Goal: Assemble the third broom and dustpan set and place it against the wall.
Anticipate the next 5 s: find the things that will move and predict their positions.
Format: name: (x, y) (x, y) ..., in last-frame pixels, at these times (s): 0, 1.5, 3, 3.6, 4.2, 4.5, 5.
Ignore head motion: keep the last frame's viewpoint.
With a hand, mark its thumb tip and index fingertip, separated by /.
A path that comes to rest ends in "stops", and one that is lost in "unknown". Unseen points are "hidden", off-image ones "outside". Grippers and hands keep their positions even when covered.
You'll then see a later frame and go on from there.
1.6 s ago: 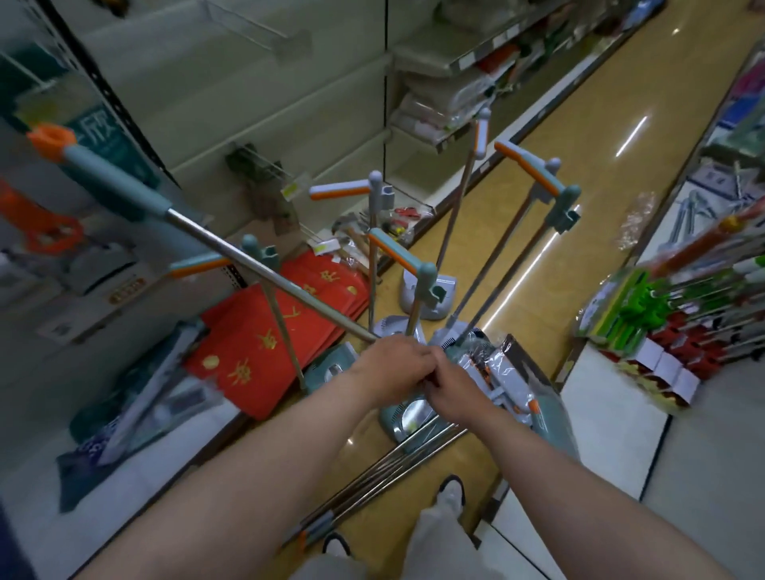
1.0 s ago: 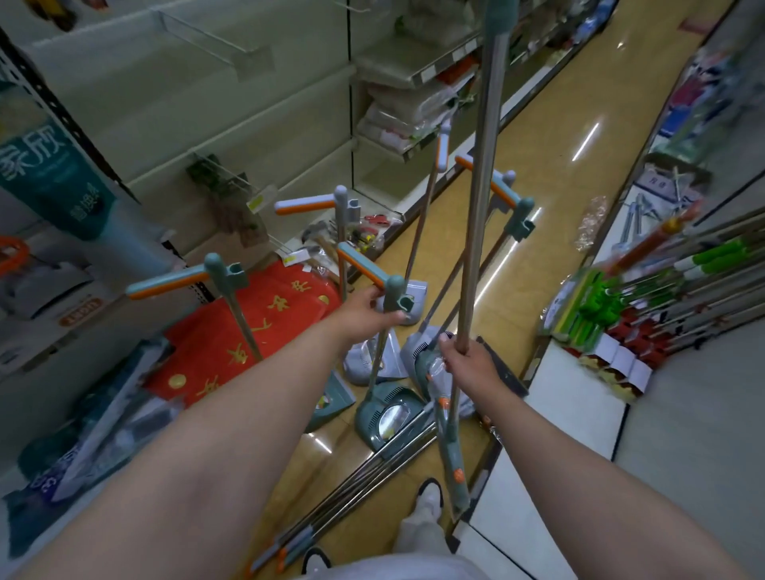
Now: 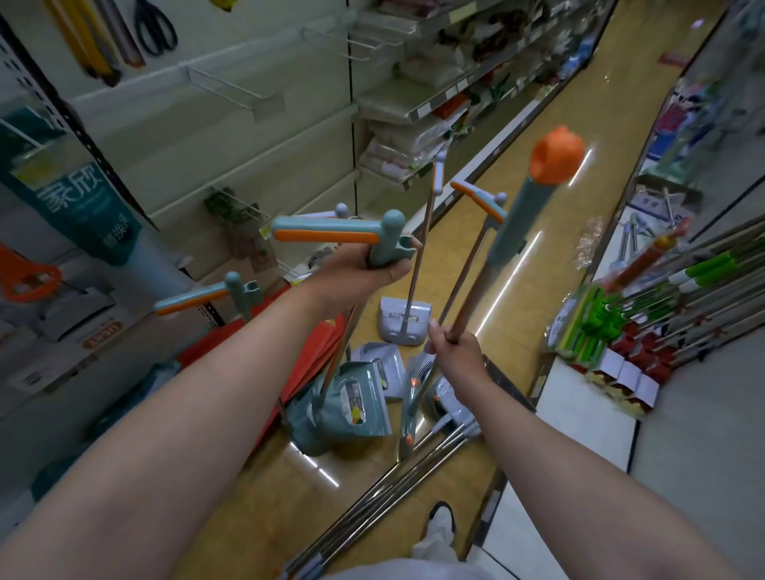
teal broom with orange cap: (471, 304) (420, 298) (387, 288) (377, 272) (376, 262) (370, 250) (377, 262)
teal long-handled dustpan: (347, 332) (373, 361) (356, 364) (344, 341) (340, 328) (336, 311) (345, 322)
left hand: (407, 266)/(416, 258) (429, 265)/(433, 241) (416, 232)/(414, 224) (408, 198)/(404, 189) (402, 176)/(399, 168) (404, 151)/(401, 146) (404, 182)/(407, 176)
right hand: (430, 318)/(426, 336) (392, 353)/(402, 340) (377, 328)/(375, 317) (366, 304)/(370, 296) (368, 329)/(363, 315) (359, 314)/(361, 307) (364, 332)/(364, 326)

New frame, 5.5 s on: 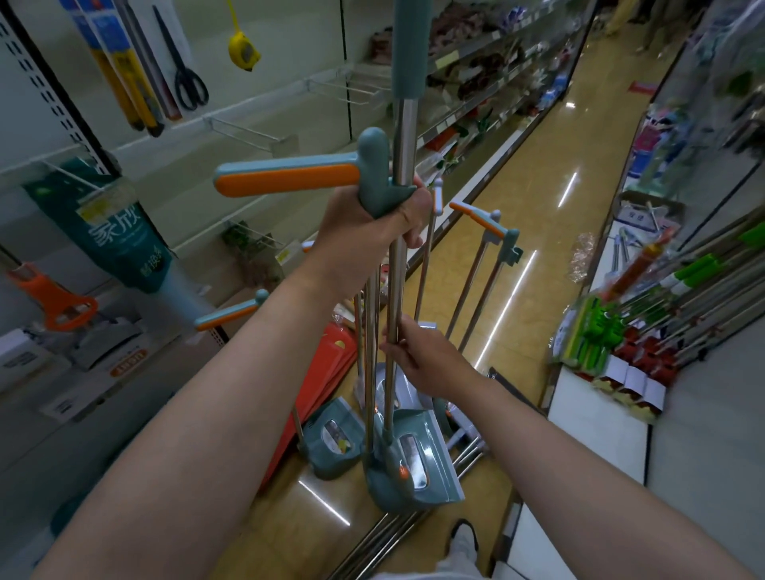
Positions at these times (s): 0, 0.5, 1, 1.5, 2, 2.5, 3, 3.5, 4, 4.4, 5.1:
teal broom with orange cap: (397, 281) (401, 317) (548, 361) outside outside outside outside outside outside outside outside
teal long-handled dustpan: (372, 341) (365, 382) (511, 412) (721, 461) outside outside outside outside outside outside outside
left hand: (423, 200)/(423, 199) (437, 243)/(443, 236) (614, 329)/(598, 317) outside outside outside outside outside outside outside outside
right hand: (387, 343)/(389, 337) (386, 371)/(387, 362) (484, 393)/(498, 374) (663, 448)/(667, 448) outside outside outside outside outside outside outside

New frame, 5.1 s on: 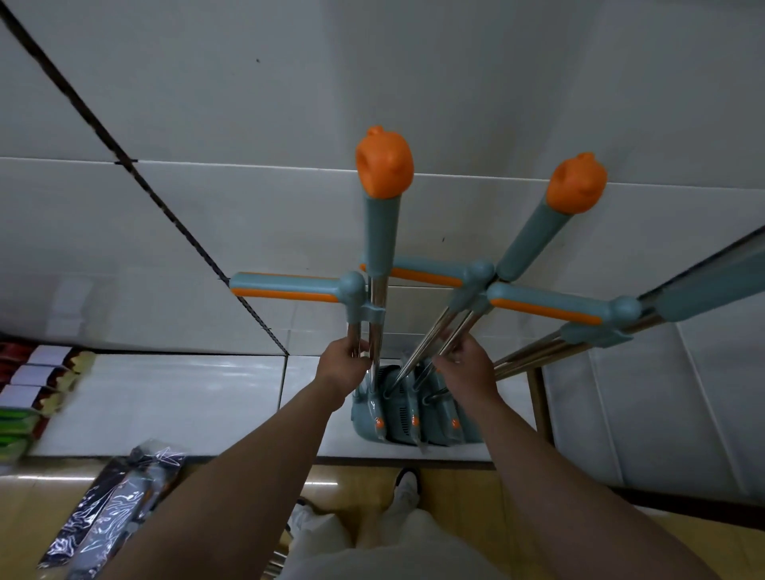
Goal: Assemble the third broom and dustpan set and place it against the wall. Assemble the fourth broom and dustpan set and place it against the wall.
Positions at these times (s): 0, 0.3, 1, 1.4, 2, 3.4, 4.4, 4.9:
teal broom with orange cap: (377, 323) (376, 323) (348, 368) hidden hidden hidden hidden hidden
teal long-handled dustpan: (355, 347) (353, 351) (346, 392) (346, 392) hidden hidden hidden hidden
lavender broom with orange cap: hidden hidden hidden (267, 540) (267, 540) (267, 535) outside outside
left hand: (363, 363)/(370, 352) (365, 367)/(360, 351) (156, 552)/(154, 546) outside outside (240, 561)/(236, 565) unknown
right hand: (433, 354)/(436, 334) (421, 379)/(423, 385) (209, 494)/(214, 477) (150, 531)/(155, 517) (186, 525)/(184, 521) (206, 550)/(204, 551) outside outside

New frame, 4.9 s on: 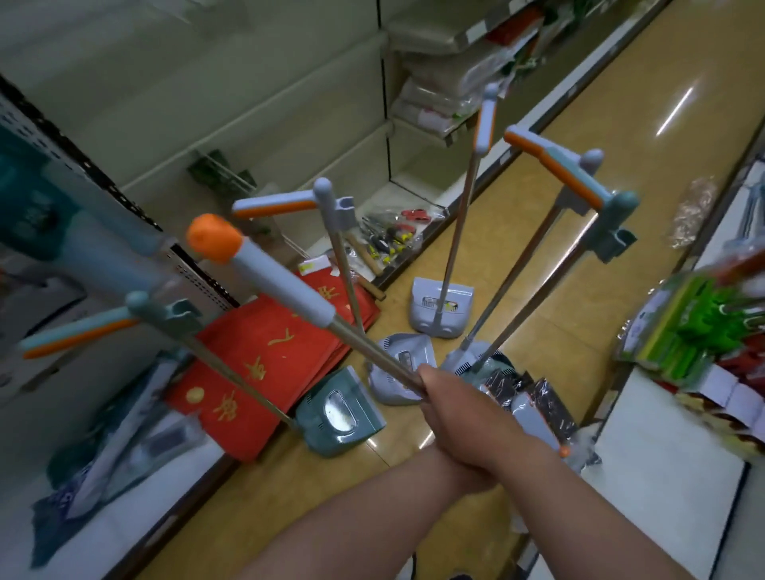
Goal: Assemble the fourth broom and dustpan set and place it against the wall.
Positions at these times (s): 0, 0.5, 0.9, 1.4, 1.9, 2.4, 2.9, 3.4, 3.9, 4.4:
lavender broom with orange cap: (400, 373) (441, 326) (505, 317) (548, 324) (527, 315) (511, 293) (524, 262) (534, 269) (528, 249) (529, 259)
lavender long-handled dustpan: (348, 285) (348, 285) (367, 297) (373, 338) (395, 359) (424, 366) (435, 345) (438, 341) (434, 328) (441, 328)
right hand: (426, 399)/(422, 397) (434, 362)/(432, 358) (482, 350)/(476, 343) (509, 358)/(489, 351) (492, 352)/(472, 343) (485, 355)/(468, 344) (512, 362)/(517, 348) (537, 383)/(534, 360) (509, 390)/(518, 328) (489, 388)/(499, 311)

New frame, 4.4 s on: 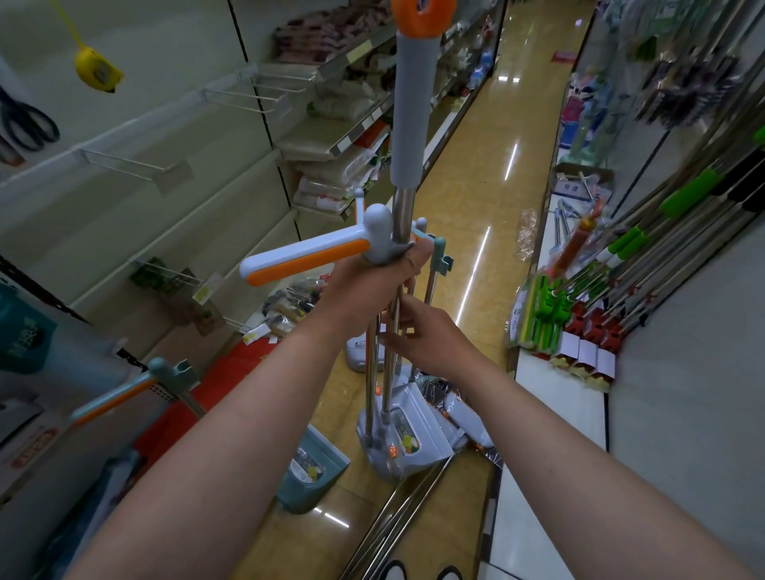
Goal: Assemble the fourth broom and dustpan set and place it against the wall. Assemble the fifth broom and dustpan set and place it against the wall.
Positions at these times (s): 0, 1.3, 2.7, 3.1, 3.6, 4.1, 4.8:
lavender broom with orange cap: (397, 281) outside outside outside outside outside outside
lavender long-handled dustpan: (372, 353) outside outside outside outside outside outside
left hand: (430, 244)/(425, 250) outside outside outside outside outside (465, 448)/(463, 447)
right hand: (380, 336)/(376, 302) (720, 560)/(741, 571) outside outside outside outside (492, 471)/(493, 467)

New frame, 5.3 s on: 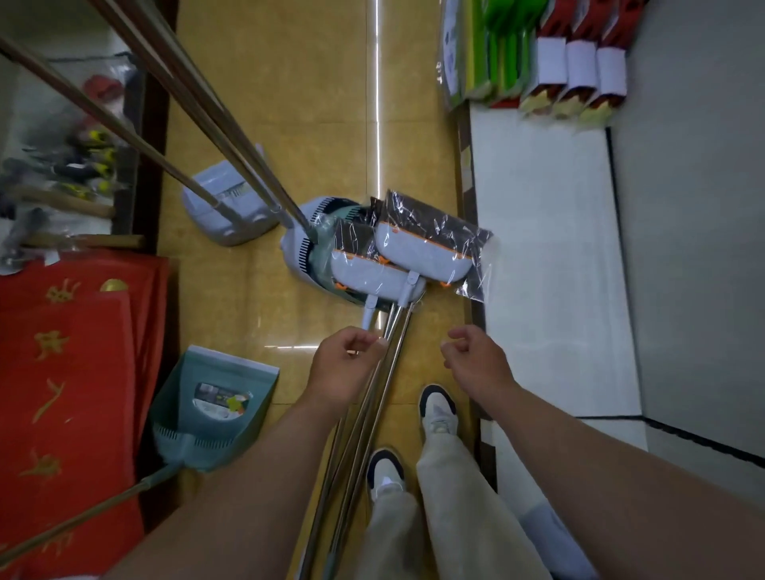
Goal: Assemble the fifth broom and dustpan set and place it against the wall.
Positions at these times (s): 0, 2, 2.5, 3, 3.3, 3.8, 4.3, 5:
lavender broom with orange cap: (377, 389) (302, 410) (247, 340) (275, 128) (336, 35) (313, 74) (355, 79) (392, 35)
lavender long-handled dustpan: (209, 126) (209, 126) (209, 126) (209, 126) (209, 126) (172, 40) (192, 80) (46, 255)
teal long-handled dustpan: (233, 126) (233, 126) (233, 126) (233, 126) (233, 126) (250, 92) (276, 130) (250, 124)
left hand: (384, 337)/(381, 339) (269, 383)/(273, 375) unknown
right hand: (442, 338)/(446, 331) (239, 325)/(248, 322) outside unknown

